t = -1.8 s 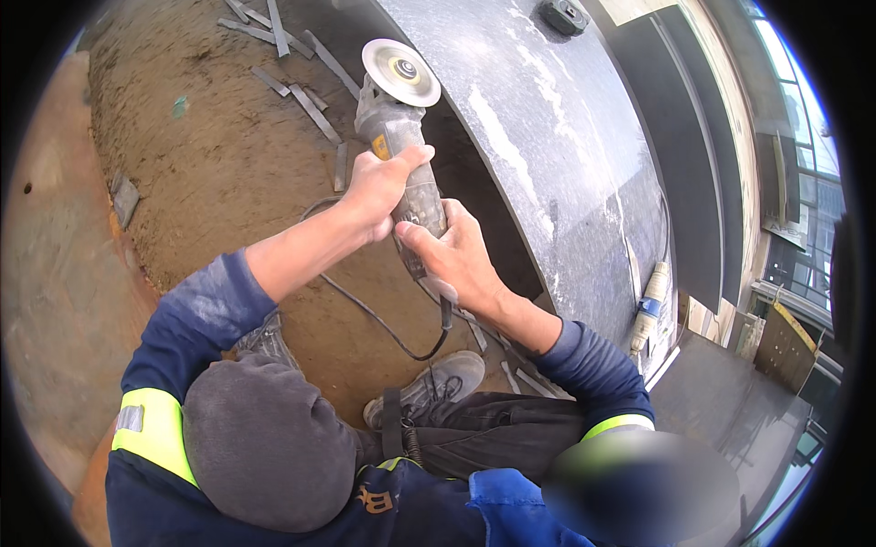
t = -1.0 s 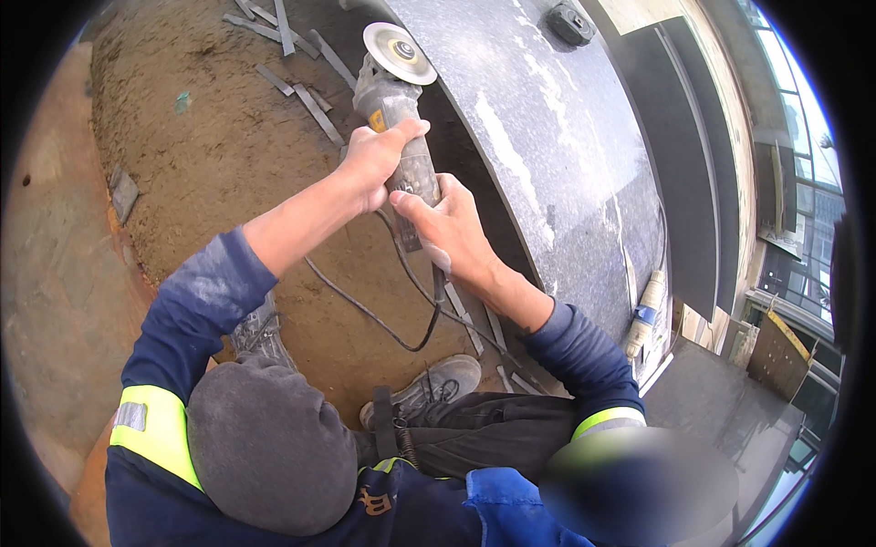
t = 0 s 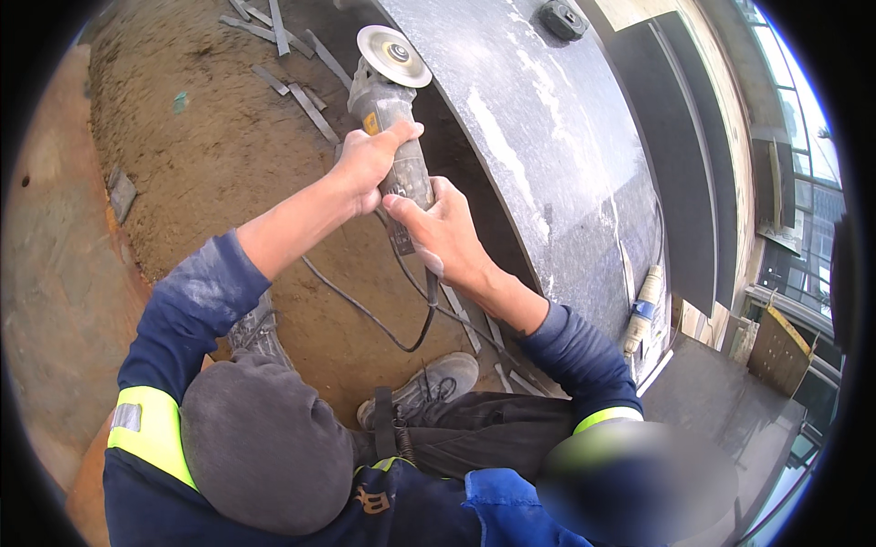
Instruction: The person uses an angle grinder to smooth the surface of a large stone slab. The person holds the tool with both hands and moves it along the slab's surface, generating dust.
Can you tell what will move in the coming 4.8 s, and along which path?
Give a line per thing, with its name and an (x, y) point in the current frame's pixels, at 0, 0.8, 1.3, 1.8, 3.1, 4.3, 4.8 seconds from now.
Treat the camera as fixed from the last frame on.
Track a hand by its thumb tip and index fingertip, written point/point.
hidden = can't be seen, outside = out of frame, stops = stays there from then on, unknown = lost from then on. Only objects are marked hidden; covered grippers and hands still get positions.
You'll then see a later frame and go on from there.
left hand: (418, 128)/(409, 138) (422, 144)/(413, 154) (415, 122)/(407, 134) (415, 108)/(404, 119) (398, 133)/(396, 141) (382, 133)/(380, 138) (422, 161)/(415, 165)
right hand: (388, 199)/(404, 199) (396, 221)/(411, 212) (390, 195)/(402, 192) (385, 175)/(398, 176) (383, 214)/(407, 194) (368, 212)/(393, 192) (397, 236)/(414, 224)

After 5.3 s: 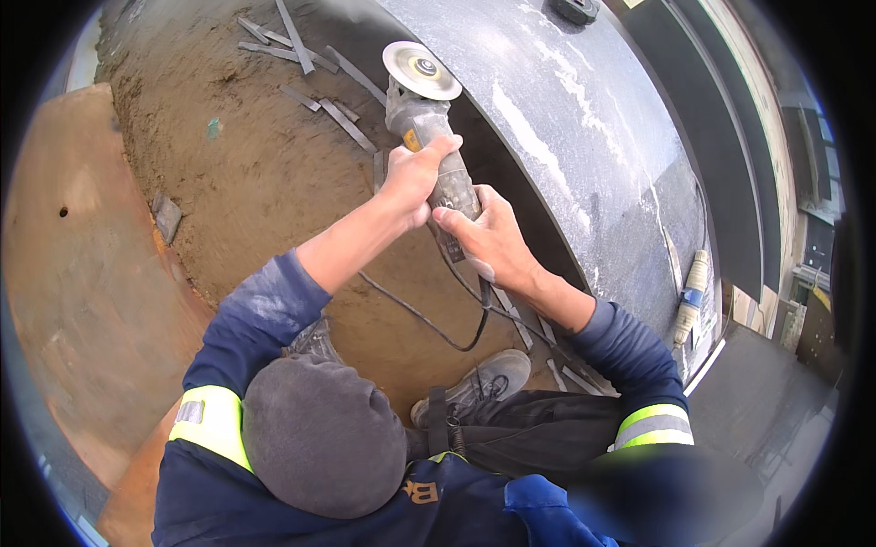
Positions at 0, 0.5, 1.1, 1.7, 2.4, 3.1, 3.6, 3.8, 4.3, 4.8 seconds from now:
left hand: (456, 139)/(450, 148) (450, 120)/(445, 132) (466, 166)/(459, 175) (474, 178)/(468, 186) (461, 157)/(451, 166) (455, 145)/(453, 142) (477, 171)/(469, 170) (483, 180)/(475, 177) (481, 174)/(470, 171) (475, 161)/(467, 162)
right hand: (437, 212)/(450, 204) (432, 190)/(446, 187) (448, 243)/(463, 230) (459, 259)/(473, 242) (447, 234)/(456, 221) (447, 212)/(454, 204) (467, 243)/(473, 231) (472, 251)/(479, 238) (471, 243)/(479, 232) (465, 235)/(474, 221)

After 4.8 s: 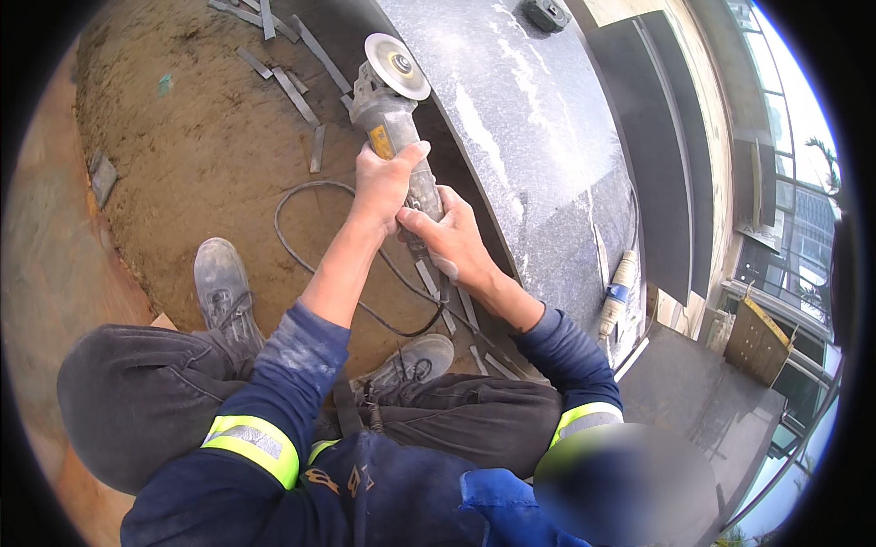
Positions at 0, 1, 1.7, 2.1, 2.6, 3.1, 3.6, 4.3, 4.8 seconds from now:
left hand: (422, 143)/(413, 143) (413, 118)/(407, 123) (423, 152)/(415, 154) (428, 170)/(420, 171) (425, 153)/(418, 156) (418, 134)/(411, 137) (413, 120)/(406, 125) (429, 174)/(421, 174) (433, 167)/(423, 169)
right hand: (403, 213)/(412, 202) (385, 186)/(397, 177) (399, 225)/(412, 212) (406, 247)/(418, 227) (403, 226)/(414, 210) (393, 204)/(404, 194) (385, 188)/(396, 179) (405, 251)/(418, 226) (410, 242)/(421, 222)

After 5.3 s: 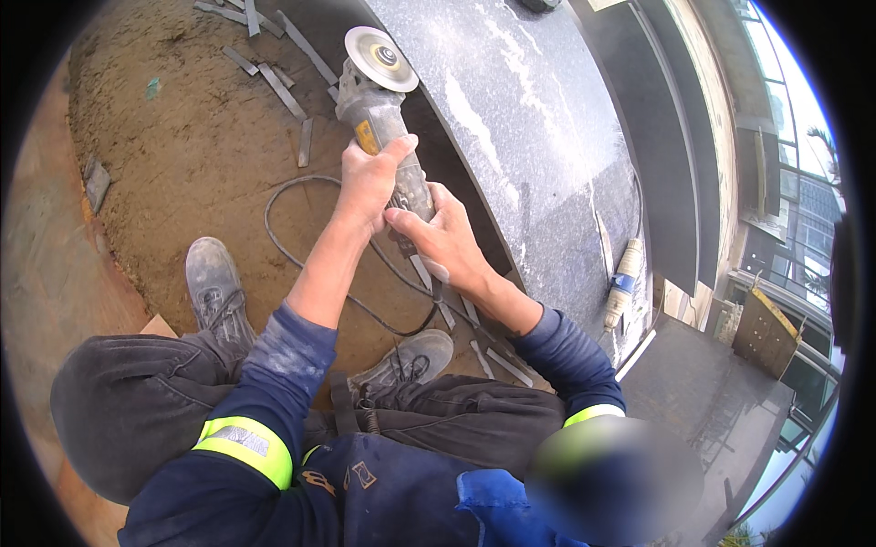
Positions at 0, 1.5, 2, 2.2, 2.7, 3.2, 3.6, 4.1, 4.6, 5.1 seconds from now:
left hand: (413, 138)/(405, 141) (421, 168)/(411, 167) (422, 163)/(413, 164) (418, 155)/(410, 154) (413, 140)/(405, 143) (408, 126)/(402, 130) (418, 155)/(410, 155) (427, 178)/(419, 177) (423, 164)/(414, 165) (416, 147)/(409, 151)
right hand: (389, 214)/(403, 197) (400, 248)/(410, 227) (400, 241)/(410, 222) (398, 233)/(409, 216) (392, 217)/(403, 203) (384, 197)/(396, 188) (396, 231)/(407, 216) (407, 255)/(417, 234) (402, 243)/(410, 225) (392, 222)/(404, 207)

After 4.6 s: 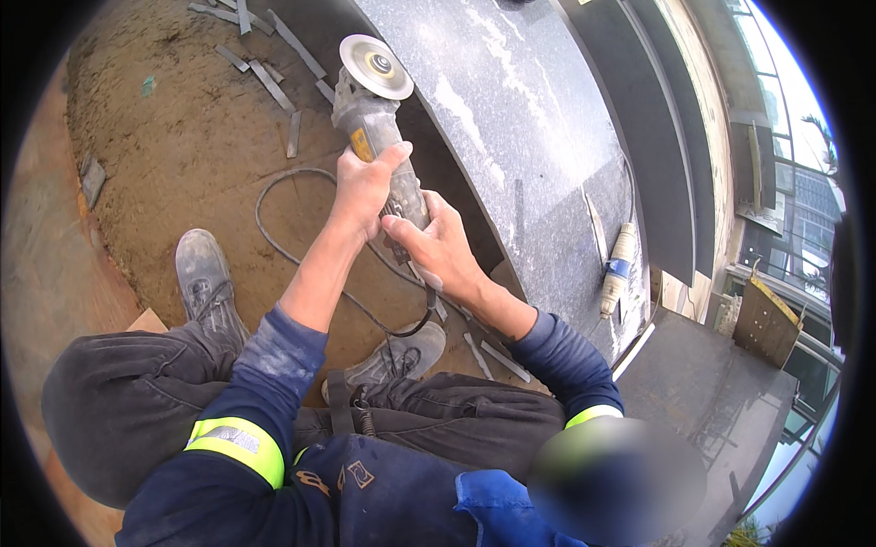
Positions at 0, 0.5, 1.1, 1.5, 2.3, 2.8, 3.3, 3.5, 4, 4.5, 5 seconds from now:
left hand: (406, 145)/(399, 148) (399, 128)/(393, 134) (394, 114)/(388, 122) (403, 144)/(398, 149) (409, 156)/(403, 162) (403, 136)/(396, 145) (395, 120)/(390, 128) (393, 117)/(388, 127) (401, 154)/(395, 161) (405, 172)/(400, 174) (405, 160)/(396, 164)
right hand: (386, 222)/(395, 207) (376, 202)/(388, 189) (368, 184)/(382, 178) (379, 221)/(392, 205) (386, 236)/(399, 216) (377, 210)/(393, 201) (368, 190)/(382, 185) (366, 186)/(380, 182) (375, 232)/(391, 215) (383, 251)/(397, 232) (380, 238)/(394, 223)

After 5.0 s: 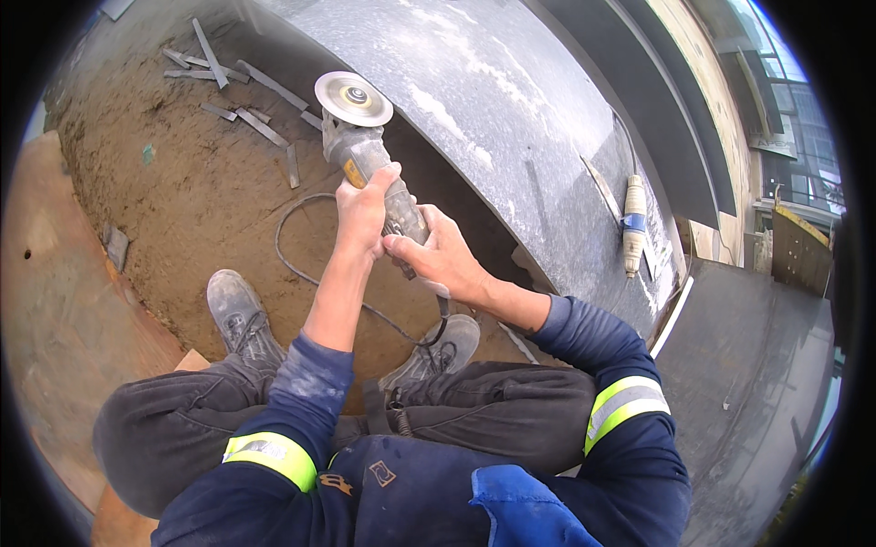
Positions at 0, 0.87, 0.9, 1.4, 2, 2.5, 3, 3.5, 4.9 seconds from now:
left hand: (395, 166)/(390, 172) (382, 145)/(381, 155) (381, 145)/(381, 154) (382, 140)/(381, 149) (403, 173)/(397, 174) (405, 170)/(399, 176) (397, 158)/(394, 165) (388, 143)/(386, 152) (405, 179)/(400, 180)
right hand: (387, 241)/(399, 226) (375, 217)/(388, 204) (374, 216)/(387, 203) (376, 210)/(386, 200) (401, 249)/(411, 223) (403, 246)/(412, 225) (394, 232)/(406, 212) (379, 212)/(392, 200) (406, 254)/(413, 228)

